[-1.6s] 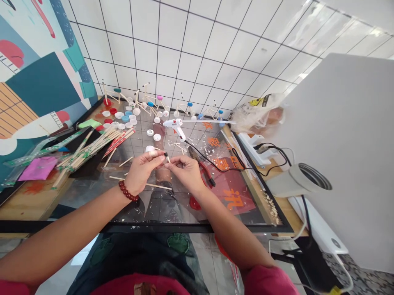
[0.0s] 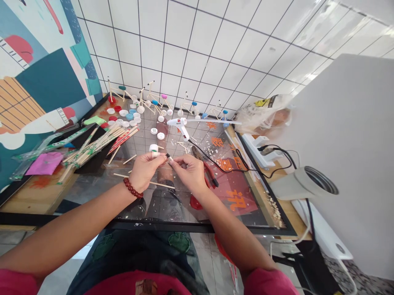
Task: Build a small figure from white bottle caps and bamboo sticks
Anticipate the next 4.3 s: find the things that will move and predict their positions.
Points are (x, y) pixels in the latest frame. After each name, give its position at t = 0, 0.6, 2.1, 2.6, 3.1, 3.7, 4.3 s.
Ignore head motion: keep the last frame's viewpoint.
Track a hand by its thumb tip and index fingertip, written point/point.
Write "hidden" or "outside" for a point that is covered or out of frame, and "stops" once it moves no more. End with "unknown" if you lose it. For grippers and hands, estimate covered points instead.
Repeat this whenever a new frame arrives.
short bamboo stick with black tip: (169, 157) (170, 157) (165, 152) (156, 144) (155, 146) stops
white hot glue gun: (180, 123) (180, 123) (180, 123) (178, 124) (187, 139) (182, 150) (182, 150)
left hand: (170, 156)/(166, 161) (170, 160)/(169, 158) (169, 154)/(166, 154) (158, 148)/(157, 146) (157, 147)/(155, 146) (160, 149)/(157, 148) (160, 149)/(157, 148)
right hand: (171, 161)/(170, 164) (172, 161)/(172, 165) (171, 159)/(173, 156) (176, 131)/(179, 131) (188, 148)/(189, 140) (185, 161)/(183, 154) (185, 160)/(184, 154)

